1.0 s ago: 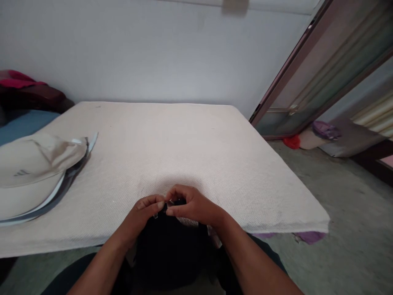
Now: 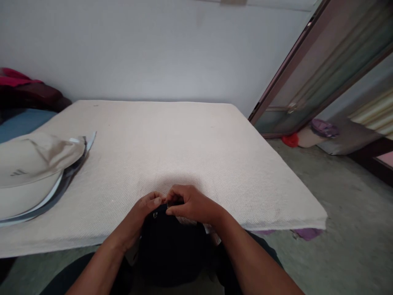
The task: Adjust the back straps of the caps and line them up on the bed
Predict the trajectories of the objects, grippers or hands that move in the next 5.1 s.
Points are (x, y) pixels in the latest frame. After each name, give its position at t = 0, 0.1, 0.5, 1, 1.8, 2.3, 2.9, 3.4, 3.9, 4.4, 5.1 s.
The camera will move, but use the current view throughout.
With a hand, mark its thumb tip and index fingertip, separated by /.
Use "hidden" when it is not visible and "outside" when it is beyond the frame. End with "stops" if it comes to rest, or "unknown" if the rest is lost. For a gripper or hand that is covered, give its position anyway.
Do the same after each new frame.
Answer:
navy baseball cap: (173, 243) (172, 243) (171, 247) (174, 248) (180, 204) (164, 184) (169, 153) (237, 134) (235, 134) stops
left hand: (163, 199)/(164, 205) (168, 203)/(169, 207) (161, 203)/(159, 208) (163, 202)/(166, 209) (146, 189)/(157, 190) (134, 174)/(141, 161) (143, 157)/(148, 153) (158, 166)/(163, 161) (155, 168)/(161, 164) (131, 170)/(133, 166) (4, 217)/(11, 213)
right hand: (168, 212)/(169, 205) (169, 213)/(168, 206) (177, 203)/(174, 203) (180, 203)/(180, 205) (204, 163)/(205, 167) (205, 163)/(196, 172) (213, 168)/(210, 167) (251, 147)/(254, 152) (247, 147)/(247, 149) (224, 154)/(221, 151) (159, 186)/(157, 190)

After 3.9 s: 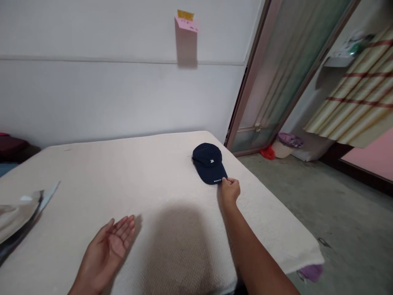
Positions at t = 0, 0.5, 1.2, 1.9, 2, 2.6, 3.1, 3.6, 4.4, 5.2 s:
beige baseball cap: (15, 215) (15, 215) (15, 215) (15, 215) outside outside outside (134, 238) outside outside
left hand: (118, 224)/(125, 218) (86, 234)/(87, 230) outside outside outside outside outside (76, 294)/(108, 277) outside (101, 286)/(118, 272)
right hand: (222, 177)/(222, 179) (201, 187)/(198, 183) (118, 253)/(117, 259) (108, 272)/(107, 280) (110, 271)/(108, 279) (111, 272)/(109, 278) (96, 256)/(95, 259) (153, 222)/(148, 210) (151, 280)/(141, 267) (151, 229)/(141, 239)

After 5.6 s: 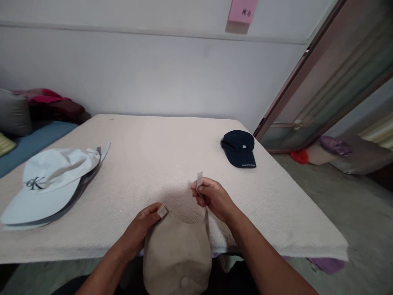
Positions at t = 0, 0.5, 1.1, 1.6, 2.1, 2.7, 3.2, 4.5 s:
beige baseball cap: (178, 256) (176, 263) stops
left hand: (166, 212)/(172, 207) (167, 218)/(168, 218) (167, 218)/(168, 215) (167, 219)/(169, 217) (169, 219)/(169, 219) (171, 224)/(173, 226) (168, 223)/(174, 223) (167, 223)/(170, 218)
right hand: (196, 188)/(193, 189) (183, 201)/(183, 210) (183, 209)/(186, 209) (182, 213)/(184, 212) (182, 218)/(184, 219) (182, 223)/(182, 224) (182, 214)/(175, 212) (182, 218)/(184, 221)

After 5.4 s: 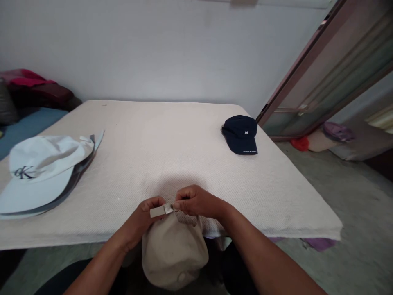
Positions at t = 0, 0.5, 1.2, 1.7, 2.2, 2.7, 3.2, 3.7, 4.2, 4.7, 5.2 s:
left hand: (171, 213)/(168, 210) (171, 212)/(168, 212) (171, 213)/(170, 212) (164, 199)/(173, 211) (157, 194)/(166, 207) (169, 211)/(168, 213) (171, 212)/(173, 212) (170, 213)/(173, 213) (170, 214)/(171, 214) (173, 215)/(176, 213) (168, 208)/(174, 213)
right hand: (176, 206)/(179, 211) (177, 209)/(173, 206) (176, 211)/(172, 207) (171, 212)/(171, 207) (176, 204)/(174, 200) (178, 207)/(176, 206) (175, 210)/(173, 206) (174, 211)/(165, 203) (175, 214)/(175, 212) (174, 215)/(169, 207) (170, 215)/(169, 208)

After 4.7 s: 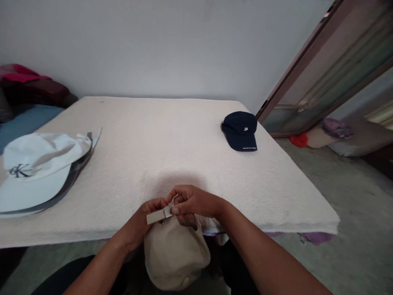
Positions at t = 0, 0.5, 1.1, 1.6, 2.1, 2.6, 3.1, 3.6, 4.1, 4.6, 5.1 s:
beige baseball cap: (176, 252) (175, 250) (175, 250) (175, 250) (176, 251) (170, 238) (184, 201) (169, 170) (200, 125) (208, 128) (206, 130)
left hand: (172, 212)/(175, 210) (167, 205)/(174, 210) (167, 208)/(170, 207) (169, 210)/(172, 212) (167, 206)/(169, 210) (152, 190)/(158, 193) (155, 174)/(166, 174) unknown
right hand: (173, 212)/(168, 204) (169, 212)/(168, 205) (174, 208)/(177, 210) (171, 212)/(175, 213) (173, 204)/(180, 211) (185, 186)/(184, 192) (212, 162)/(212, 164) (207, 177)/(193, 174) (222, 138)/(219, 134) (222, 134)/(223, 135) (219, 154)/(221, 152)

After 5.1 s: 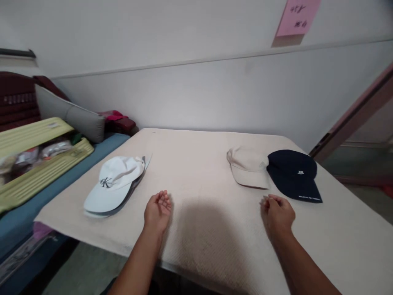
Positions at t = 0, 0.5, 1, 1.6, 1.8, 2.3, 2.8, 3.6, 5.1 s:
white CK baseball cap: (114, 182) (114, 182) (112, 180) (119, 164) (163, 161) (210, 216) (199, 273) (208, 294) outside
left hand: (163, 195)/(162, 193) (92, 210)/(98, 208) (106, 208)/(104, 208) (125, 190)/(123, 191) (151, 204)/(152, 201) (190, 262)/(199, 244) unknown
right hand: (266, 199)/(269, 196) (211, 211)/(214, 209) (201, 208)/(202, 207) (195, 212)/(194, 211) (201, 201)/(194, 203) (244, 202)/(230, 190) (238, 291)/(216, 262) (217, 231)/(215, 233) (223, 240)/(227, 250)

